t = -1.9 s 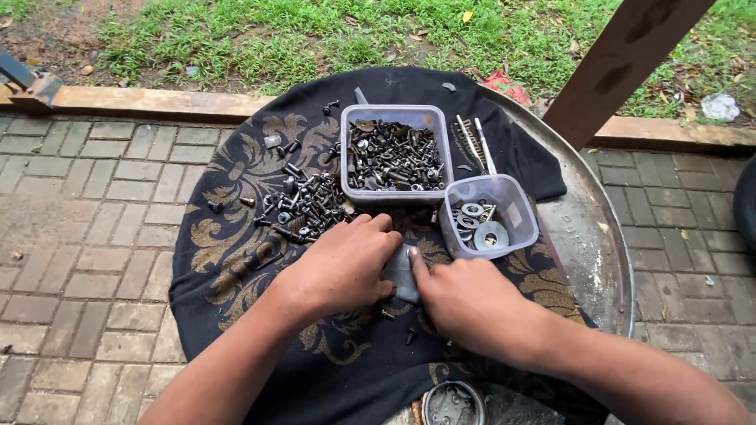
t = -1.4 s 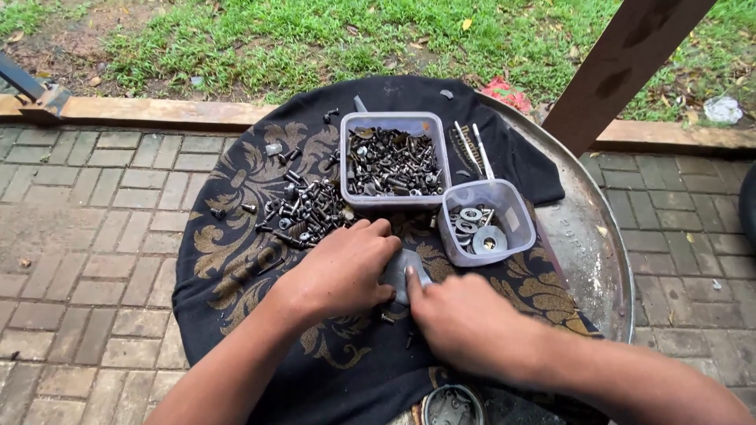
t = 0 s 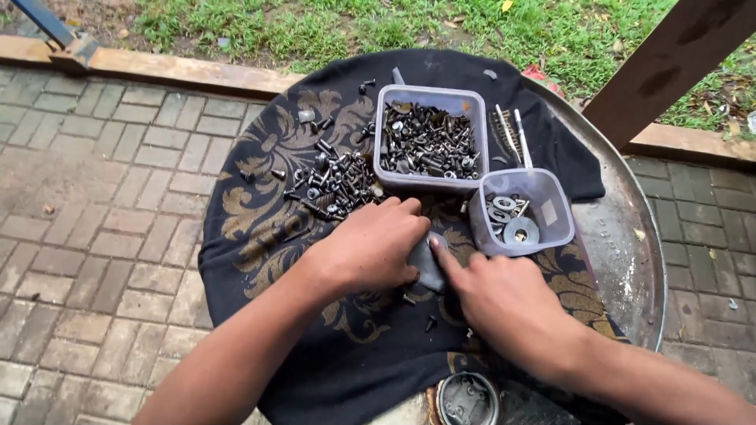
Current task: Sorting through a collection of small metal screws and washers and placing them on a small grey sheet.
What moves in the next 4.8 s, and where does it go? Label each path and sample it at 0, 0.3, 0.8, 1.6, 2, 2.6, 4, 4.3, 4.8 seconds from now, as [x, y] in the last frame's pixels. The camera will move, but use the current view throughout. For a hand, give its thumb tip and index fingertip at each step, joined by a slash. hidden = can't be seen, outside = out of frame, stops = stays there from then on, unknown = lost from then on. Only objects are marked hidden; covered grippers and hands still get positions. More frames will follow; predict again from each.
small silver washer: [433, 242] [434, 250] [437, 269] [433, 290] [436, 289] hidden [394, 341] stops
medium wide silver washer: [500, 215] [500, 215] [500, 215] [500, 215] [500, 215] [500, 215] [465, 261] [440, 245] [431, 249]
right hand: [470, 283]/[438, 237] [458, 293]/[439, 253] [447, 291]/[456, 282] [431, 281]/[448, 305] [430, 274]/[451, 301] [414, 350]/[389, 342] [470, 262]/[469, 261] [452, 269]/[430, 252] [453, 276]/[441, 265]

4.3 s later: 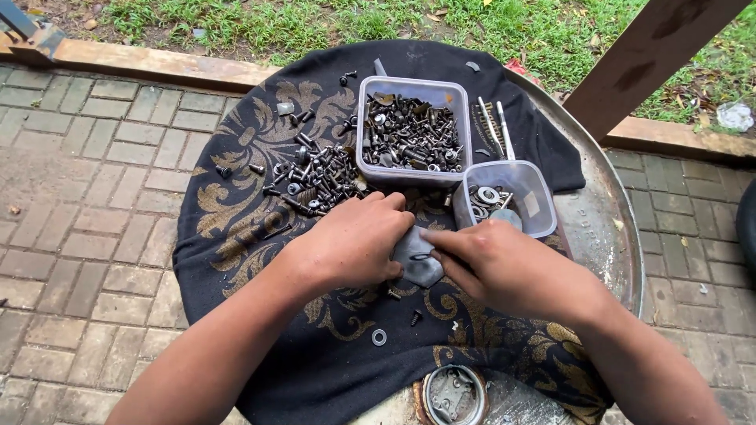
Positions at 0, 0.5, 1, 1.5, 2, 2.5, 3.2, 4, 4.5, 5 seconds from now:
medium wide silver washer: [423, 240] [414, 244] [414, 255] [415, 257] [417, 258] [415, 243] [408, 250] [413, 258] [414, 263] [420, 258]
right hand: [435, 264]/[413, 247] [436, 271]/[424, 260] [442, 296]/[417, 268] [457, 284]/[413, 250] [461, 315]/[415, 269] [452, 293]/[410, 248] [446, 293]/[409, 253] [456, 308]/[411, 259] [452, 309]/[409, 266] [445, 308]/[416, 262]

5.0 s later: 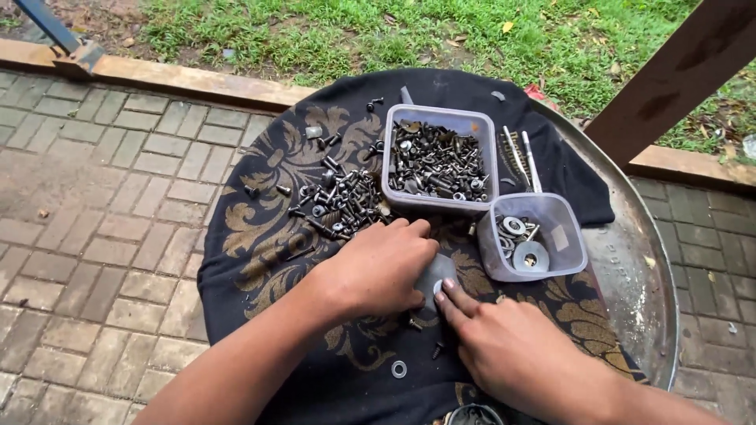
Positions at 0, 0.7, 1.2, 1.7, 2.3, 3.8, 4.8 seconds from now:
medium wide silver washer: [442, 288] [433, 270] [437, 286] [438, 290] [438, 270] [434, 281] [434, 282]
right hand: [467, 343]/[438, 291] [464, 314]/[431, 274] [464, 334]/[433, 287] [458, 336]/[434, 291] [468, 319]/[434, 270] [461, 333]/[430, 283] [456, 325]/[429, 281]

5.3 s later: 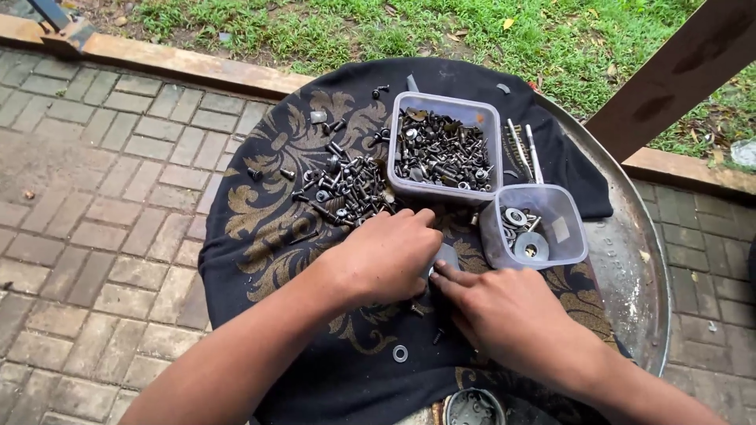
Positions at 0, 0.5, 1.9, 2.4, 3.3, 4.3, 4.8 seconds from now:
medium wide silver washer: [435, 272] hidden [442, 267] stops
right hand: [454, 314]/[434, 276] [450, 298]/[449, 284] [487, 318]/[438, 272] [478, 307]/[439, 254] [474, 319]/[444, 273] [465, 311]/[450, 289] [467, 309]/[448, 279]

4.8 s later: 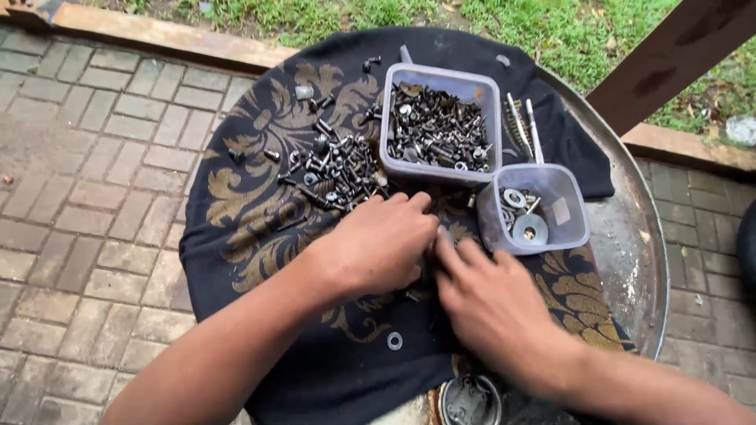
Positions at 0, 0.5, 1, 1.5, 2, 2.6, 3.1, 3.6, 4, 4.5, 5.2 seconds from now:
right hand: [462, 295]/[442, 264] [467, 287]/[430, 239] [468, 293]/[436, 248] [463, 299]/[435, 254] [472, 293]/[435, 241] [466, 302]/[438, 249] [465, 291]/[442, 241] [464, 287]/[430, 240] [453, 303]/[432, 254] [445, 302]/[431, 257] [464, 302]/[428, 252]

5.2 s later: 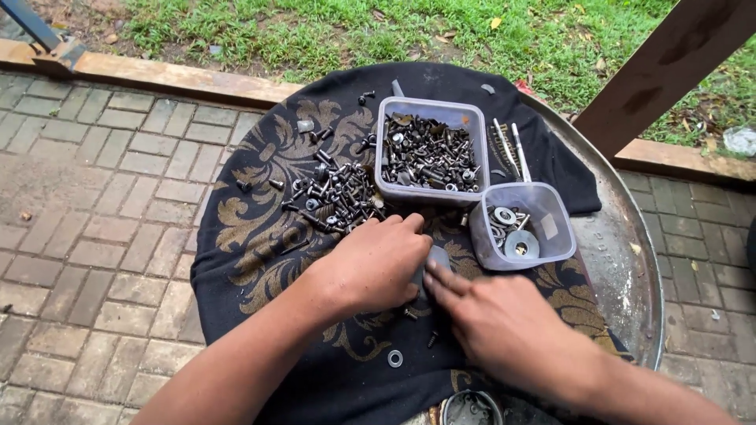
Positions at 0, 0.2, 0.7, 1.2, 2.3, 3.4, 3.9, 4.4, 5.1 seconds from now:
left hand: [411, 290]/[414, 262] [410, 289]/[414, 261] [410, 290]/[414, 262] [409, 288]/[414, 261] [412, 290]/[411, 264] [412, 290]/[415, 260] [409, 287]/[414, 260] [410, 292]/[413, 260] [421, 263]/[416, 252]
right hand: [458, 317]/[423, 269] [466, 296]/[427, 255] [459, 301]/[428, 254] [465, 299]/[428, 250] [454, 303]/[432, 261] [463, 306]/[437, 261] [471, 307]/[432, 265] [445, 311]/[446, 288] [456, 257]/[447, 234]

